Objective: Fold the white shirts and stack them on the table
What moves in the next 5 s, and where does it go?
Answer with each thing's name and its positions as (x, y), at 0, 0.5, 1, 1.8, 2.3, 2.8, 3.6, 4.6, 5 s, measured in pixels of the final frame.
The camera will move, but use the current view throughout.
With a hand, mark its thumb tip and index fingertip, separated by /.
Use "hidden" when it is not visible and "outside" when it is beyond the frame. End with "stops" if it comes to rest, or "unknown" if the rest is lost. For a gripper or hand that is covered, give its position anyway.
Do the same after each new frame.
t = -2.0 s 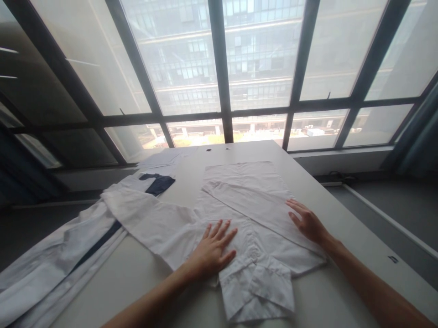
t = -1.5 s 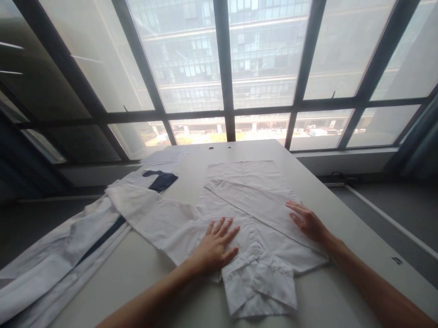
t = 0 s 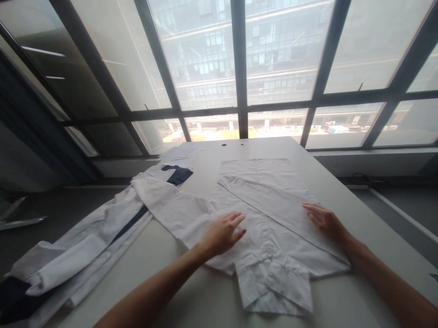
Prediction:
left hand: (244, 230)/(246, 216) (162, 189)/(159, 185) (155, 196)/(148, 195) (236, 229)/(250, 222) (244, 238)/(250, 235) unknown
right hand: (308, 213)/(301, 207) (310, 212)/(304, 208) (311, 215)/(305, 208) (311, 212)/(305, 208) (283, 218)/(276, 213) (245, 222)/(237, 213) (303, 193)/(300, 186) (304, 160)/(294, 159) (296, 162)/(288, 163)

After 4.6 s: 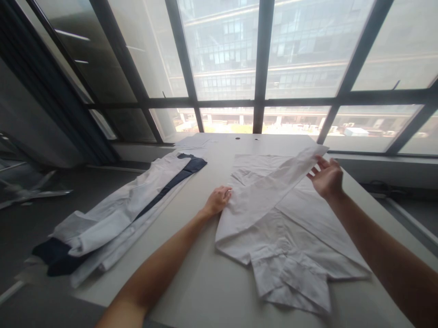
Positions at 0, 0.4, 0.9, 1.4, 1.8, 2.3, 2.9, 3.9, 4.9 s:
left hand: (231, 194)/(233, 189) (239, 218)/(245, 208) (242, 236)/(247, 216) (232, 203)/(233, 193) (230, 202)/(231, 192) (239, 211)/(239, 197) (238, 210)/(239, 197) (248, 224)/(255, 209) (235, 205)/(235, 193)
right hand: (330, 159)/(319, 157) (319, 161)/(309, 161) (324, 178)/(314, 175) (327, 180)/(315, 176) (332, 178)/(327, 172) (293, 186)/(298, 181) (302, 186)/(302, 183) (262, 181)/(250, 187) (274, 173)/(260, 175)

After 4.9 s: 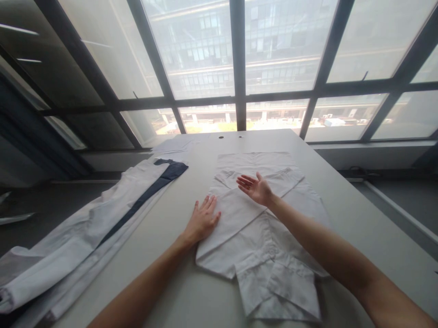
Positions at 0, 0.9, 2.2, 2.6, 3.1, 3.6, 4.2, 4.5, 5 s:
white long-sleeved shirt: (264, 210) (262, 209) (262, 209) (263, 209) (264, 209) (261, 202) (256, 195) stops
left hand: (219, 211)/(218, 197) (218, 210)/(219, 198) (223, 215)/(223, 200) (222, 215)/(224, 200) (231, 228)/(235, 210) (230, 220)/(233, 204) (221, 223)/(227, 211) (226, 223)/(233, 209) (244, 230)/(250, 214)
right hand: (257, 172)/(242, 175) (288, 170)/(288, 166) (284, 179)/(287, 175) (290, 174)/(289, 169) (294, 211)/(293, 197) (288, 206)/(287, 193) (284, 200)/(284, 189) (285, 198)/(283, 189) (285, 210)/(279, 199)

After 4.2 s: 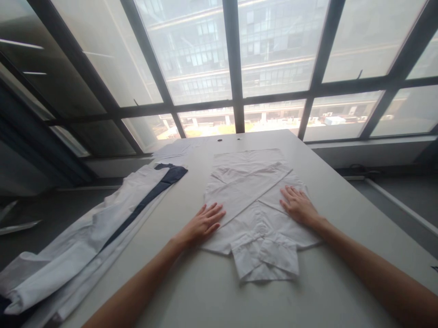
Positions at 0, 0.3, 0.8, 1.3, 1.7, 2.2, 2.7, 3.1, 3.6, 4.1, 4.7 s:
left hand: (220, 225)/(227, 213) (225, 224)/(232, 210) (243, 231)/(249, 215) unknown
right hand: (283, 201)/(282, 190) (283, 199)/(281, 189) (283, 210)/(278, 199) (286, 223)/(278, 211) (287, 225)/(278, 213) (292, 238)/(283, 241) (300, 251)/(283, 245) (292, 256)/(285, 250) (286, 223)/(282, 212) (292, 216)/(284, 213) (276, 244)/(269, 218)

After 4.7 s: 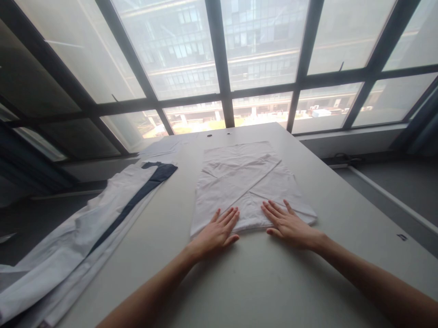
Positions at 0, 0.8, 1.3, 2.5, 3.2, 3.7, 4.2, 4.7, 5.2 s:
white long-sleeved shirt: (245, 185) (246, 185) (246, 185) (246, 185) (246, 185) (246, 185) (253, 184) (263, 180) (264, 180)
left hand: (239, 238)/(243, 214) (232, 237)/(240, 217) (238, 244)/(246, 220) (243, 255)/(250, 223) (243, 254)/(250, 223) (230, 226)/(236, 210) (206, 202)/(210, 198) (208, 203)/(212, 198) (210, 180)/(211, 174)
right hand: (266, 231)/(260, 208) (280, 226)/(267, 204) (268, 234)/(254, 217) (266, 240)/(256, 214) (266, 235)/(255, 216) (263, 235)/(254, 226) (271, 214)/(279, 218) (297, 192)/(300, 191) (290, 199)/(294, 196)

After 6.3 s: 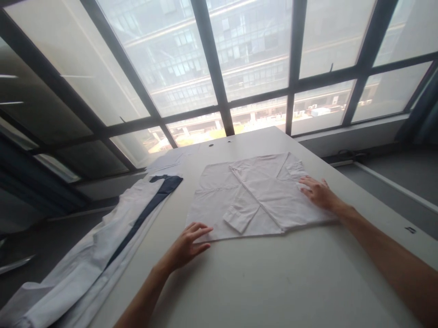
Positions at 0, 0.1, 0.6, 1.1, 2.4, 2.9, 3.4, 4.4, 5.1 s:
white long-sleeved shirt: (255, 193) (255, 193) (254, 193) (254, 193) (254, 195) (251, 185) stops
left hand: (209, 244)/(215, 231) (208, 243)/(214, 229) (192, 250)/(197, 234) (189, 239)/(188, 241) (184, 245)/(183, 248) (182, 213)/(183, 214) (194, 197)/(194, 198) (248, 204)/(249, 193) (248, 203)/(249, 193)
right hand: (302, 189)/(297, 183) (302, 189)/(295, 185) (298, 191)/(293, 190) (322, 210)/(318, 208) unknown

